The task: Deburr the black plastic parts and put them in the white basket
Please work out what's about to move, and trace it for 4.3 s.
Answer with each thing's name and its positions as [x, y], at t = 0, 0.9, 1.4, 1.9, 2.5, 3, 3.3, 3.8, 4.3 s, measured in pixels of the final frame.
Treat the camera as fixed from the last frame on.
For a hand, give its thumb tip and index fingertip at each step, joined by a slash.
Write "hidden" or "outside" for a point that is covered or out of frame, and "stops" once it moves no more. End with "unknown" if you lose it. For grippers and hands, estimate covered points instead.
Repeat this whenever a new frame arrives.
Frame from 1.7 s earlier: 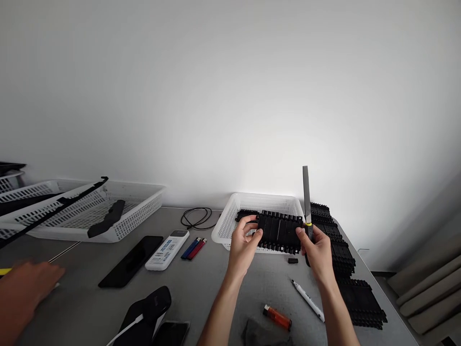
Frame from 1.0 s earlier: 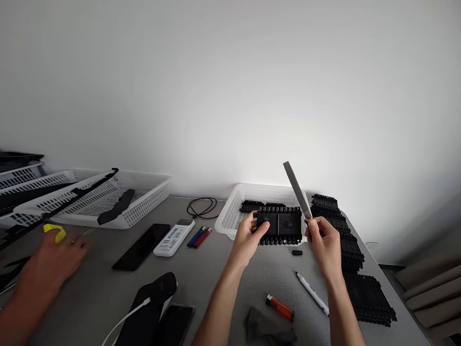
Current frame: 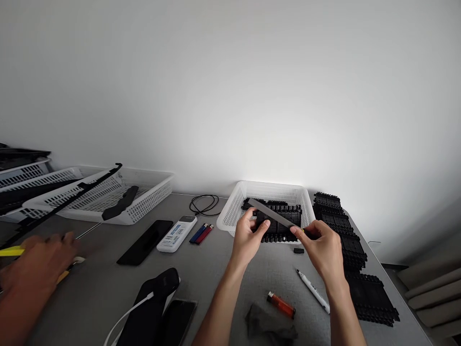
black plastic ribbed part: [278, 225] [272, 223] [272, 223] [277, 228] [274, 226] [265, 220] [269, 223] [273, 219] [283, 248]
flat metal file with black and yellow handle: [285, 222] [298, 217] [291, 221] [280, 226] [290, 223] [307, 213] [294, 219] [300, 210] [298, 212]
left hand: [271, 219]/[265, 211] [267, 218]/[258, 208] [266, 219]/[259, 210] [270, 222]/[266, 217] [268, 221]/[260, 210] [260, 218]/[250, 206] [263, 219]/[253, 208] [267, 220]/[254, 213] [286, 235]/[285, 226]
right hand: [293, 229]/[308, 241] [307, 225]/[318, 241] [301, 227]/[315, 242] [290, 230]/[306, 244] [301, 229]/[315, 244] [315, 223]/[325, 240] [304, 226]/[315, 240] [302, 223]/[299, 224] [298, 223]/[298, 228]

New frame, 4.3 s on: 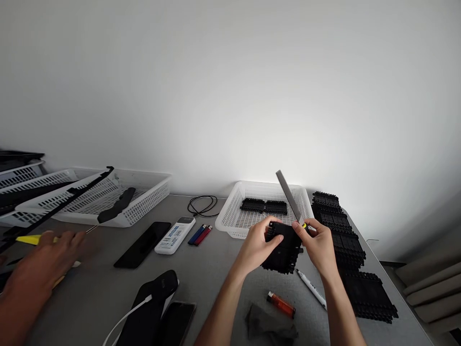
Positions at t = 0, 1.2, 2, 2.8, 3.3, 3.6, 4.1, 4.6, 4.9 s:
black plastic ribbed part: [282, 247] [272, 229] [270, 230] [265, 228] stops
flat metal file with black and yellow handle: [296, 211] [278, 223] [282, 220] [285, 217] [284, 217] [290, 215] [279, 222] [290, 214] [293, 213]
left hand: [284, 234]/[283, 225] [273, 219]/[267, 213] [270, 219]/[265, 214] [267, 218]/[262, 216] [265, 218]/[261, 217] [264, 217]/[259, 215] [267, 217]/[262, 214] [262, 216]/[254, 215] [261, 216]/[251, 213]
right hand: [296, 223]/[296, 227] [285, 227]/[289, 241] [289, 224]/[293, 238] [293, 222]/[297, 233] [293, 222]/[296, 232] [296, 221]/[298, 234] [284, 226]/[287, 243] [297, 220]/[299, 231] [299, 219]/[300, 230]

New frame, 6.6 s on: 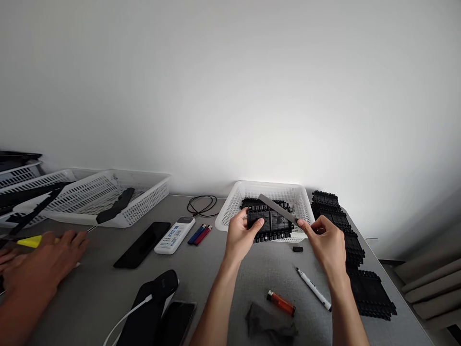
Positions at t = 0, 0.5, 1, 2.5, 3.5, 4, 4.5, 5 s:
flat metal file with black and yellow handle: [292, 218] [294, 216] [293, 216] [295, 213] [278, 225] [292, 214] [286, 217] [282, 219]
left hand: [267, 219]/[262, 211] [266, 218]/[260, 210] [264, 218]/[258, 210] [264, 222]/[252, 213] [273, 223]/[266, 210] [268, 222]/[257, 208] stops
right hand: [298, 222]/[312, 238] [301, 221]/[314, 237] [301, 221]/[315, 238] [298, 220]/[297, 225] [286, 226]/[287, 237] [299, 220]/[300, 230] [294, 221]/[294, 231] [291, 223]/[290, 236]

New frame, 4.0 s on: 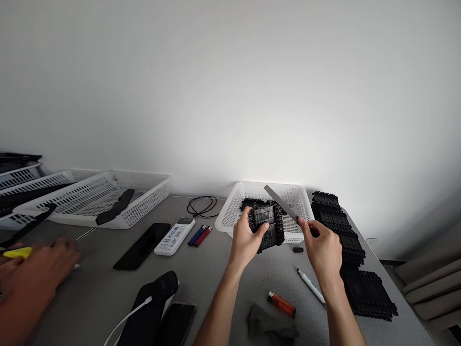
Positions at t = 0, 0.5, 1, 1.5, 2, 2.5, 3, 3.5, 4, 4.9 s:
black plastic ribbed part: [267, 226] [268, 227] [267, 228] [265, 226] [263, 221] [275, 228] [276, 228] [270, 225] [263, 221] [269, 224]
flat metal file with black and yellow handle: [292, 214] [286, 217] [283, 220] [283, 219] [287, 215] [299, 210] [278, 223] [290, 217] [297, 214] [289, 218]
left hand: [269, 222]/[258, 208] [270, 223]/[259, 209] [268, 221]/[257, 208] [266, 220]/[252, 206] [265, 217]/[244, 205] [271, 222]/[268, 219] [272, 222]/[268, 218] [267, 220]/[263, 215] [261, 218]/[255, 212] [266, 219]/[261, 215]
right hand: [299, 220]/[300, 230] [295, 221]/[294, 231] [292, 223]/[290, 236] [293, 221]/[292, 231] [286, 227]/[289, 229] [295, 224]/[296, 220] [286, 226]/[301, 235] [296, 223]/[311, 236] [304, 220]/[317, 234] [298, 222]/[312, 236]

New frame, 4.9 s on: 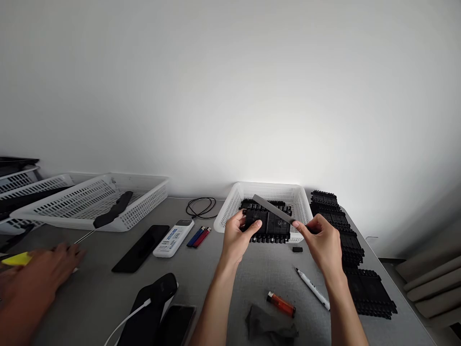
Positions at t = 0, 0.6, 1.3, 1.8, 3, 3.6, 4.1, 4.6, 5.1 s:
black plastic ribbed part: [267, 225] [266, 218] [277, 237] [270, 232] [269, 223] [278, 219] [272, 214] stops
flat metal file with black and yellow handle: [287, 218] [288, 215] [297, 210] [275, 226] [313, 206] [305, 210] [302, 208] [291, 222] [286, 229]
left hand: [264, 220]/[259, 215] [261, 217]/[248, 208] [281, 230]/[280, 222] [273, 224]/[266, 211] [268, 223]/[265, 219] [266, 220]/[261, 210] [266, 216]/[259, 202] [259, 219]/[252, 197] [257, 221]/[251, 196]
right hand: [296, 222]/[311, 236] [290, 226]/[293, 226] [292, 223]/[292, 222] [279, 231]/[282, 239] [312, 216]/[309, 222] [297, 222]/[304, 219] [298, 219]/[299, 215] [295, 227]/[303, 246] [288, 230]/[303, 249]

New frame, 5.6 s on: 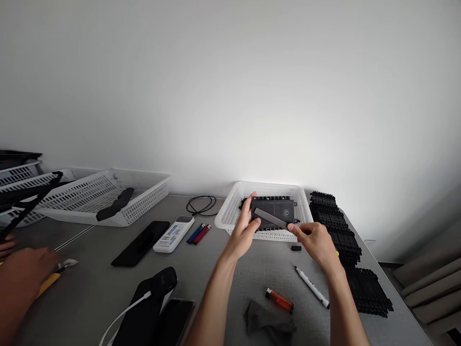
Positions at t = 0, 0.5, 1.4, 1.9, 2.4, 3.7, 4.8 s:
black plastic ribbed part: [274, 213] [274, 215] [256, 213] [254, 215] [252, 212] [266, 222] [267, 220]
flat metal file with black and yellow handle: [287, 226] [289, 227] [296, 227] [297, 227] [304, 218] [291, 233] [304, 217]
left hand: [258, 217]/[255, 195] [258, 217]/[254, 194] [251, 209]/[245, 194] [251, 210]/[246, 195] [249, 210]/[241, 196] [253, 229]/[253, 220] [254, 225]/[253, 223]
right hand: [289, 226]/[303, 245] [291, 226]/[305, 245] [298, 227]/[313, 245] [299, 226]/[312, 244] [308, 221]/[318, 240] [292, 228]/[311, 248] [302, 216]/[299, 231]

